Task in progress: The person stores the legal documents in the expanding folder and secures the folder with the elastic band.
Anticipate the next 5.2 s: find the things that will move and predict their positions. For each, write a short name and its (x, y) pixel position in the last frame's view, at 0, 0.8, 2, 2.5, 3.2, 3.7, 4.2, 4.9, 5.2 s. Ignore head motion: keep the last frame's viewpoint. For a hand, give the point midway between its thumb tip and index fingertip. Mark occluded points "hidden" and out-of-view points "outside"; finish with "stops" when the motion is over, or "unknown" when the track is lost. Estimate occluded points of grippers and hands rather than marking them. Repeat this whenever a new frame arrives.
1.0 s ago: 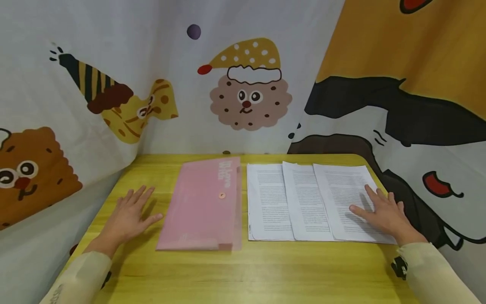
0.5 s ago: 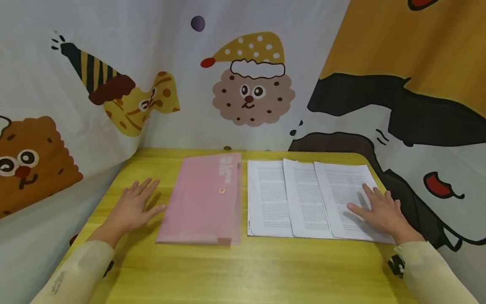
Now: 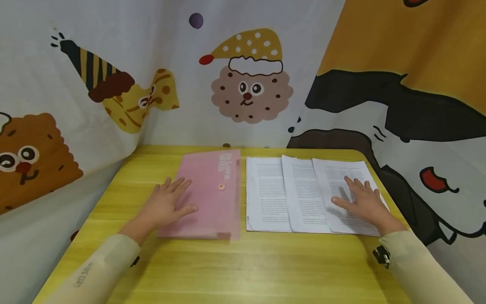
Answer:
stack of printed documents: (349, 196) (349, 196) (368, 207) (372, 206) (369, 213) (366, 189) (329, 168) (283, 171) (275, 174)
left hand: (194, 194) (236, 185) (217, 169) (212, 169) (203, 163) (202, 163) (207, 166) stops

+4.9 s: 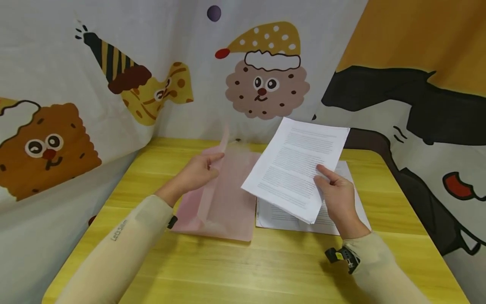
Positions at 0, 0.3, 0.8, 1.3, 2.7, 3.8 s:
stack of printed documents: (297, 169) (288, 172) (299, 166) (284, 182) (266, 188) (243, 187)
left hand: (221, 162) (223, 162) (219, 160) (218, 158) (223, 159) (234, 163)
right hand: (320, 170) (311, 170) (316, 173) (306, 184) (289, 184) (256, 181)

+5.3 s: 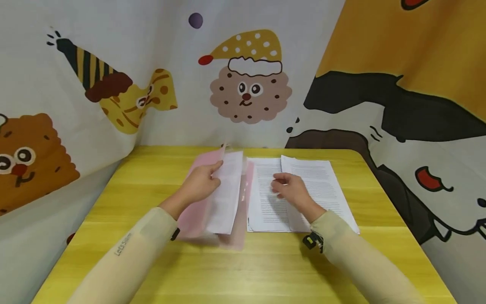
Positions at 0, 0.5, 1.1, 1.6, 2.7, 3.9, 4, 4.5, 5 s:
stack of printed documents: (226, 193) (227, 194) (227, 194) (226, 194) (215, 185) (222, 192) stops
stack of printed documents: (317, 193) (317, 193) (331, 202) (331, 201) (326, 208) (304, 161) (303, 160) (290, 173) (270, 197)
left hand: (221, 169) (222, 170) (222, 170) (221, 170) (202, 160) (212, 167) stops
right hand: (277, 179) (346, 189) (353, 196) (349, 195) (339, 198) (320, 164) (318, 164) (303, 172) (284, 190)

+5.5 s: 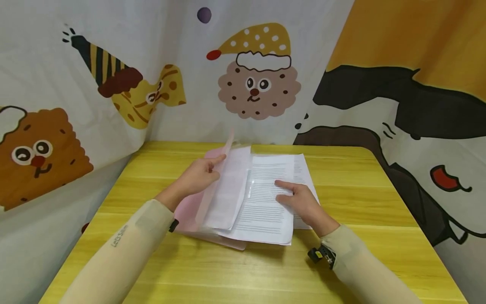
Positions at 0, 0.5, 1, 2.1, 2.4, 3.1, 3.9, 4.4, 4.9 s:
stack of printed documents: (229, 189) (231, 190) (228, 186) (226, 185) (227, 184) (234, 193) (220, 181) (220, 183) (226, 189)
stack of printed documents: (263, 200) (255, 198) (255, 194) (237, 193) (239, 192) (237, 190) (234, 186) (236, 187) (241, 193)
stack of printed documents: (305, 184) (305, 184) (305, 184) (305, 184) (305, 184) (287, 191) (306, 200) (315, 188) (322, 153)
left hand: (223, 163) (225, 164) (221, 161) (219, 160) (218, 160) (228, 169) (207, 156) (207, 159) (213, 164)
right hand: (277, 189) (262, 184) (271, 188) (256, 184) (310, 173) (306, 177) (322, 187) (330, 179) (337, 155)

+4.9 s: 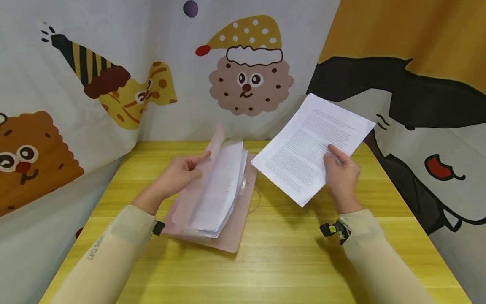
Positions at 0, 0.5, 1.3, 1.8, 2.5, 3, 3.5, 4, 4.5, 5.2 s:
pink expanding folder: (213, 196) (214, 198) (215, 191) (216, 188) (212, 189) (211, 189) (219, 195) (218, 195) (225, 198) (239, 199)
stack of printed documents: (220, 187) (221, 190) (228, 183) (226, 180) (227, 185) (225, 187) (231, 186) (229, 186) (235, 189) hidden
stack of printed documents: (312, 149) (309, 147) (267, 195) (263, 191) (260, 189) (262, 192) (255, 196) (251, 198) (249, 201) hidden
left hand: (206, 163) (208, 164) (216, 157) (216, 155) (223, 159) (221, 160) (224, 159) (222, 160) (226, 162) (256, 170)
right hand: (331, 149) (325, 148) (281, 182) (274, 179) (276, 175) (277, 175) (261, 178) (266, 184) (259, 186) (307, 171)

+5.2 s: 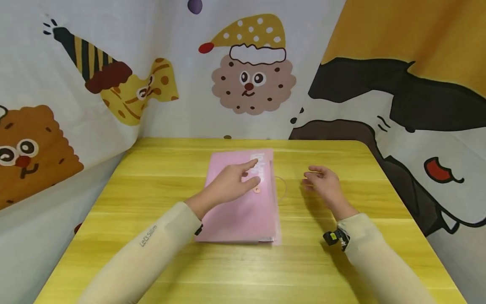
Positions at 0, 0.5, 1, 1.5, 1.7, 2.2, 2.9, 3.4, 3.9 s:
left hand: (258, 169) (249, 198) (248, 203) unknown
right hand: (308, 171) (296, 178) (284, 180) (282, 186) (281, 186) (269, 185) (258, 193) (255, 198) (254, 201)

